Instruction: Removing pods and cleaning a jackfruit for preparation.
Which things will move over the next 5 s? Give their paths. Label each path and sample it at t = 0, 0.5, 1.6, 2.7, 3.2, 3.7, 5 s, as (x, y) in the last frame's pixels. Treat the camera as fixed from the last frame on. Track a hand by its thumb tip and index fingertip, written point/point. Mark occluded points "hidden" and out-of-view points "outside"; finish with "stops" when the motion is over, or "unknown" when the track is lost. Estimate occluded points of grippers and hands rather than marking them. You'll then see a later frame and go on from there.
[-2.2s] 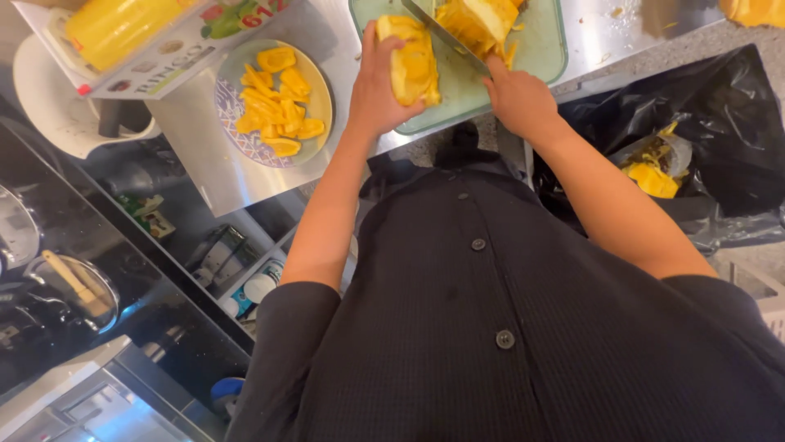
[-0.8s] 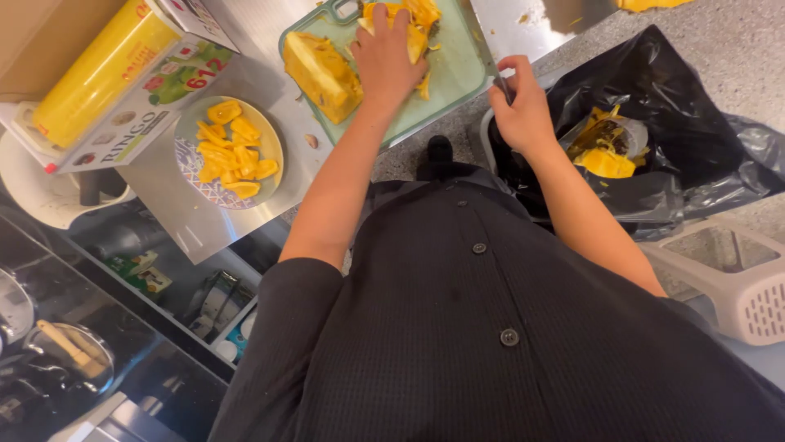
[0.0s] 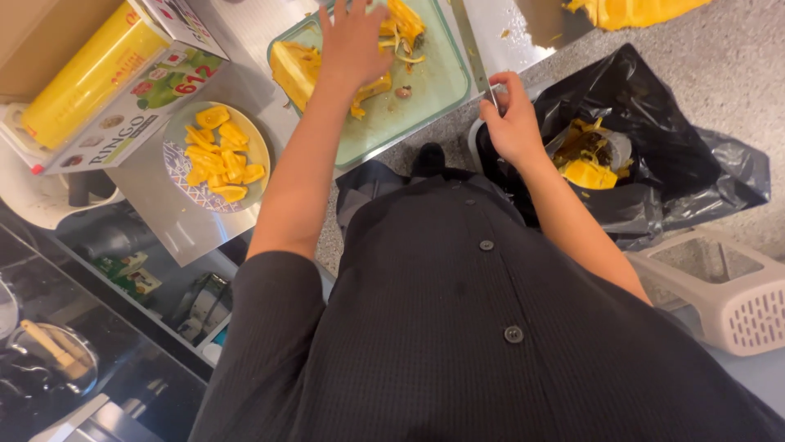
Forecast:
cleaver with wooden handle: (475, 55) (474, 65) (468, 73) (467, 74) (466, 64) (454, 67) (471, 64)
small jackfruit piece with rind and fibres: (406, 21) (418, 23) hidden hidden (415, 50) stops
left hand: (383, 65)/(383, 30) (389, 29)/(389, 19) (416, 94)/(428, 56) (403, 81)/(409, 78) unknown
right hand: (482, 106)/(490, 86) (479, 108)/(486, 90) (479, 110)/(484, 91) (476, 108)/(480, 91) (475, 103)/(479, 84) (466, 102)/(467, 81) (491, 84)/(489, 68)

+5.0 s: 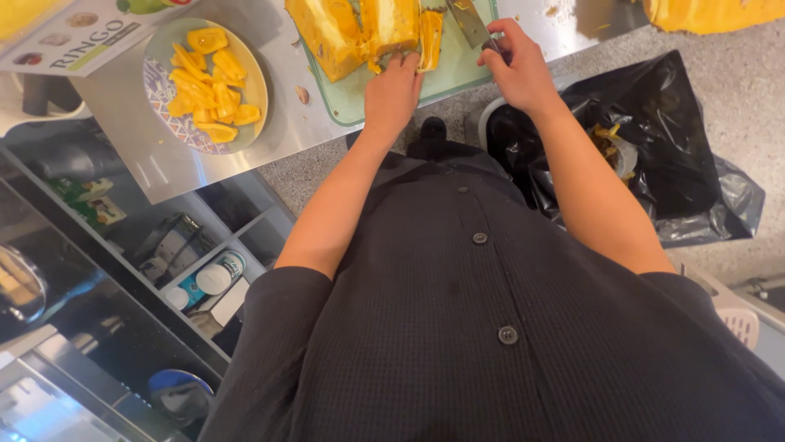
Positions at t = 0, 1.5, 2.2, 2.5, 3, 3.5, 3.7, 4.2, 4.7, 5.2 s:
cleaver with wooden handle: (473, 27) (601, 93) stops
slim yellow jackfruit pod: (430, 39) (410, 39) (398, 25) (474, 76) (550, 153) (590, 168) (612, 184) (647, 181) (612, 189) (597, 173)
left hand: (418, 75)/(412, 56) (392, 58)/(394, 39) (395, 49)/(400, 22) (464, 86)/(466, 73) (543, 160)/(543, 160) (579, 182)/(593, 171) (595, 195)/(615, 182) (627, 183)/(651, 178) (595, 190)/(616, 185) (580, 180)/(592, 168)
right hand: (486, 52)/(488, 33) (416, 37)/(418, 31) (440, 15)/(425, 15) (498, 86)/(488, 85) (572, 200)/(585, 187) (587, 213)/(600, 195) (608, 198)/(606, 190) (639, 188)/(637, 182) (622, 197)/(609, 192) (591, 190)/(594, 173)

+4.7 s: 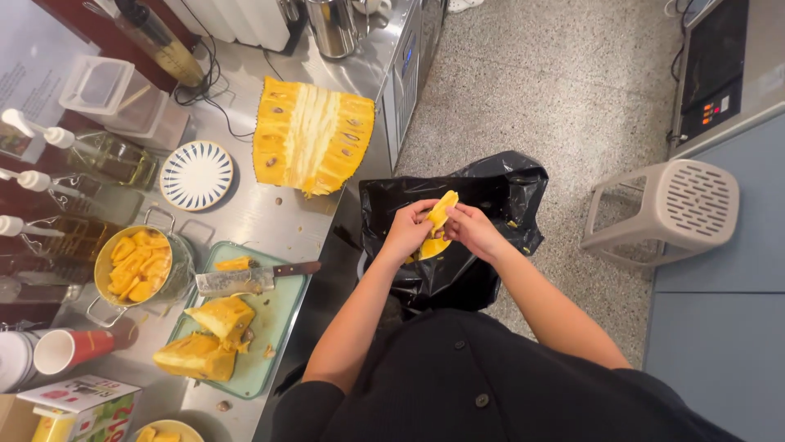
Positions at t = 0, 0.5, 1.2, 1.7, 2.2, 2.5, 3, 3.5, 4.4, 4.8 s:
slim yellow jackfruit pod: (443, 209) (431, 204) (443, 205) (446, 214) (440, 209) (434, 206) (429, 208) (432, 209) (446, 178) (448, 182)
left hand: (433, 222)/(442, 204) (426, 220)/(427, 203) (440, 209)/(442, 182) (454, 224)/(457, 198) (447, 218)/(446, 192) (442, 212)/(435, 192) (438, 212)/(438, 200) (432, 208)/(437, 196) (450, 184)/(449, 167) (453, 188)/(457, 180)
right hand: (449, 210)/(442, 213) (432, 223)/(426, 209) (442, 218)/(432, 209) (454, 219)/(443, 219) (449, 209)/(438, 210) (446, 205)/(438, 211) (439, 209)/(430, 213) (439, 217)/(431, 212) (463, 193)/(458, 182) (464, 192)/(461, 187)

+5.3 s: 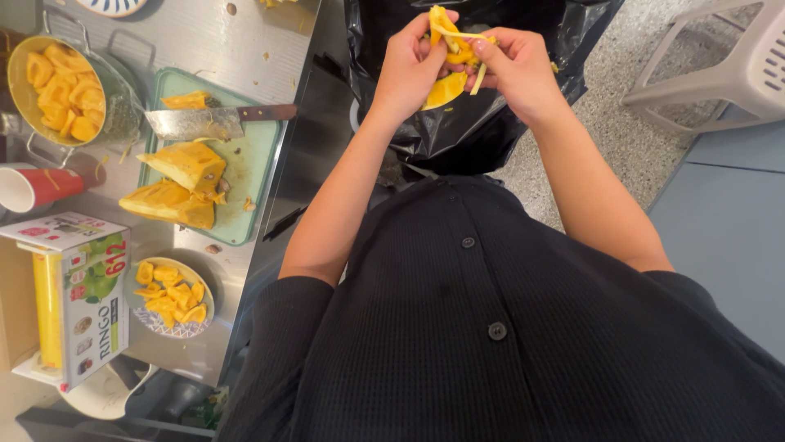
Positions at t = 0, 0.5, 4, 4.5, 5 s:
long jackfruit wedge: (168, 205) (168, 205) (389, 132) (386, 92) (386, 92)
triangular jackfruit chunk with white core: (188, 166) (188, 166) hidden (462, 94) (419, 74)
left hand: (447, 37)/(453, 10) (445, 39)/(452, 39) (390, 97)/(397, 96) (431, 119)/(397, 106) (393, 102)/(381, 95)

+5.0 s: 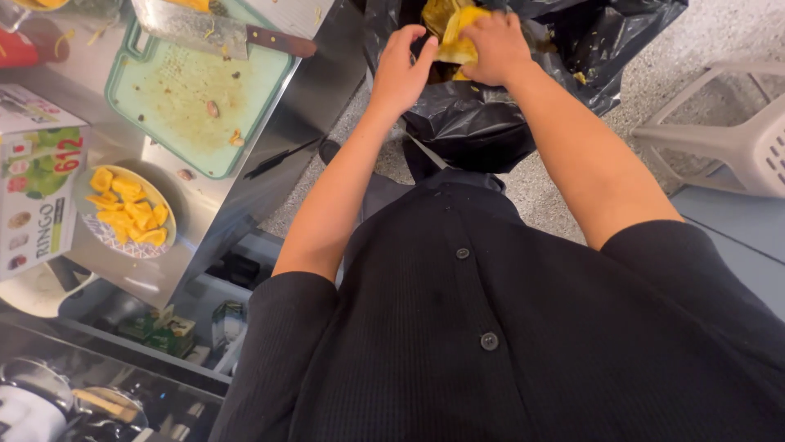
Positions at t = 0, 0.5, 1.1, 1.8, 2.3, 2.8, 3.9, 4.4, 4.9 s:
triangular jackfruit chunk with white core: (462, 33) outside stops
small jackfruit piece with rind and fibres: (193, 4) (193, 4) (193, 4) (193, 4) outside outside outside outside outside
left hand: (436, 43)/(424, 30) (367, 38)/(375, 30) outside outside outside outside outside outside outside
right hand: (467, 64)/(464, 30) (458, 47)/(462, 32) outside outside outside outside outside outside outside

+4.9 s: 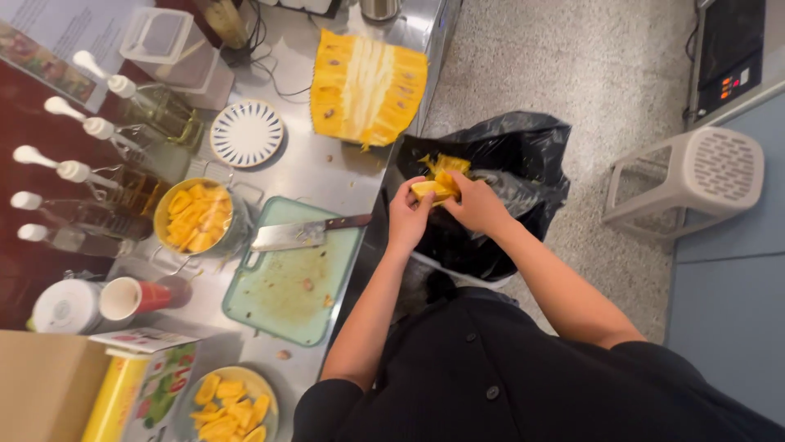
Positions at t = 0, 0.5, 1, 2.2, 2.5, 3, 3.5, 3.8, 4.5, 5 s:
small jackfruit piece with rind and fibres: (435, 188) (515, 161) (516, 155) (516, 161) (518, 164) (517, 172) (485, 174) (482, 180) (495, 176) (496, 177)
left hand: (429, 192)/(423, 177) (494, 167)/(489, 152) (495, 159)/(492, 145) (505, 172)/(503, 159) (514, 174)/(511, 156) (501, 174)/(510, 168) (469, 166)/(480, 166) (460, 169)/(481, 175) (496, 177)/(490, 177) (499, 176)/(497, 176)
right hand: (447, 198)/(447, 173) (525, 173)/(518, 157) (527, 168)/(511, 158) (525, 158)/(522, 152) (528, 164)/(519, 164) (529, 170)/(521, 175) (520, 174)/(520, 175) (514, 179)/(517, 166) (502, 177)/(500, 170) (498, 178)/(498, 175)

